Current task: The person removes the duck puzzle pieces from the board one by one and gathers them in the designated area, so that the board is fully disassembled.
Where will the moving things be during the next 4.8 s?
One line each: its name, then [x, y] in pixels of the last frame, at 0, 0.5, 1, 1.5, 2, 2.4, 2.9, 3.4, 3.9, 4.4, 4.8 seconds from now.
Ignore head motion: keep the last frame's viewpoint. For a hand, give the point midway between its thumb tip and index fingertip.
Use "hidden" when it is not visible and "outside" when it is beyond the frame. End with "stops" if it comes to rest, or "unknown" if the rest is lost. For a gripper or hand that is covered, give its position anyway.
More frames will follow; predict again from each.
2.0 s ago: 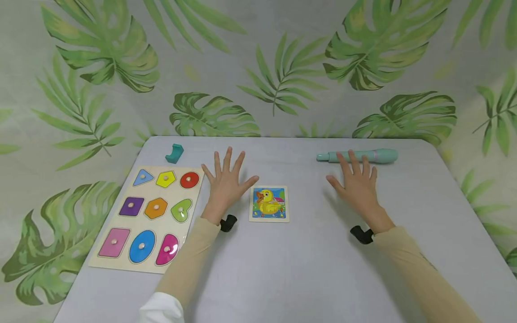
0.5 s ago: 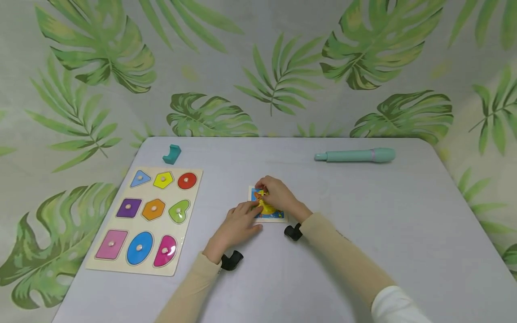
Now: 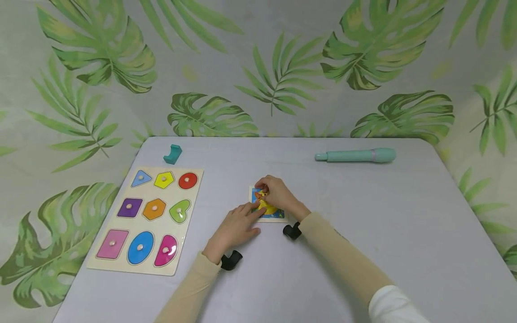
blue puzzle piece with orange beak: [257, 193] [257, 193] [258, 192] [272, 187] [303, 189] stops
right hand: [264, 192] [266, 191] [261, 189] [276, 182] [306, 184] [305, 186] [284, 187] [269, 194] [271, 197] [270, 194] [270, 192]

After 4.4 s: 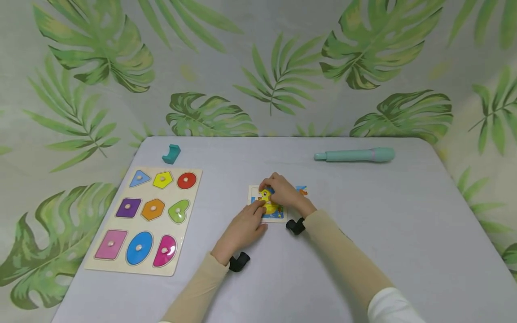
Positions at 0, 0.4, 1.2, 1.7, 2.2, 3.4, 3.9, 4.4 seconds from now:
puzzle piece with duck head: [267, 193] [267, 192] [307, 187] [314, 189] stops
blue and green corner puzzle piece: [278, 193] [278, 193] [278, 193] [278, 193] [278, 193] [277, 192] [280, 191] [321, 188]
right hand: [269, 194] [269, 192] [308, 182] [318, 186] [313, 185] [280, 193] [283, 187] [323, 183]

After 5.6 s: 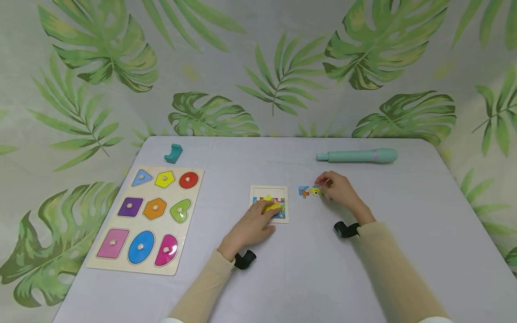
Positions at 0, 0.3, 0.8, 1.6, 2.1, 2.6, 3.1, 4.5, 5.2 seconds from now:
pink and yellow duck tail puzzle piece: [280, 203] [280, 203] [280, 202] [279, 201] [307, 202] [331, 205] stops
right hand: [322, 186] [298, 191] [286, 200] [282, 197] [311, 196] [335, 200] [333, 201] [274, 198] [284, 194]

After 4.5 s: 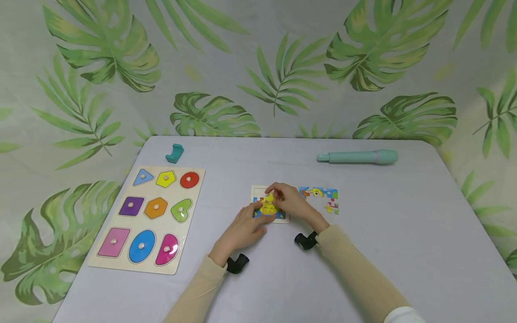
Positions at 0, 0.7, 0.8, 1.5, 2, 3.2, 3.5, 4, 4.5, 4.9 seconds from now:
yellow duck body puzzle piece: [269, 202] [279, 201] [285, 200] [317, 205] stops
blue and yellow duck chest puzzle piece: [258, 201] [258, 201] [258, 201] [258, 201] [258, 201] [258, 201] [259, 203] [259, 203] [284, 200] [304, 204]
right hand: [275, 198] [285, 194] [290, 194] [322, 198] [322, 199] [273, 199] [267, 198] [264, 198] [289, 194] [307, 198]

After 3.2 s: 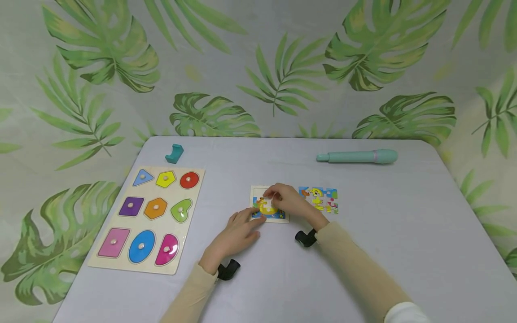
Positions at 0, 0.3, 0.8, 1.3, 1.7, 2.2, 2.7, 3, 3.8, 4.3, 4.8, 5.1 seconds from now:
blue and yellow duck chest puzzle piece: [258, 203] [259, 203] [259, 202] [284, 200] [303, 204] [303, 204] [303, 204] hidden hidden hidden [304, 203] [304, 203]
blue water corner puzzle piece: [280, 214] [280, 214] [280, 214] [280, 214] [280, 214] [280, 214] [280, 214] [280, 214] [279, 212] [293, 210] [329, 217] [333, 222]
right hand: [273, 199] [267, 198] [263, 198] [288, 194] [307, 197] [308, 199] [305, 202] [293, 203] [282, 207] [297, 203] [332, 210] [336, 215]

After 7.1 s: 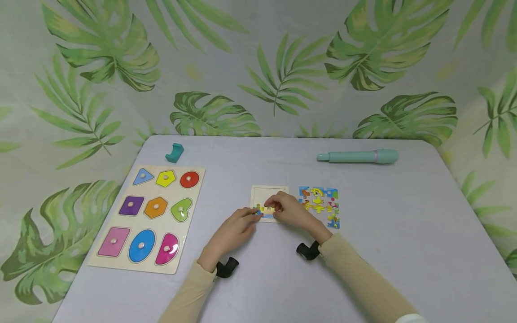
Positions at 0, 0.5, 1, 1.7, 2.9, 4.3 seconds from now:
yellow and blue duck belly puzzle piece: [269, 213] [271, 212] [307, 216] [319, 219] [320, 218] hidden
blue corner puzzle piece with grass: [258, 212] [258, 212] [258, 212] [258, 212] [258, 212] [287, 210]
right hand: [274, 210] [277, 207] [311, 210] [322, 213] [270, 209] [292, 205]

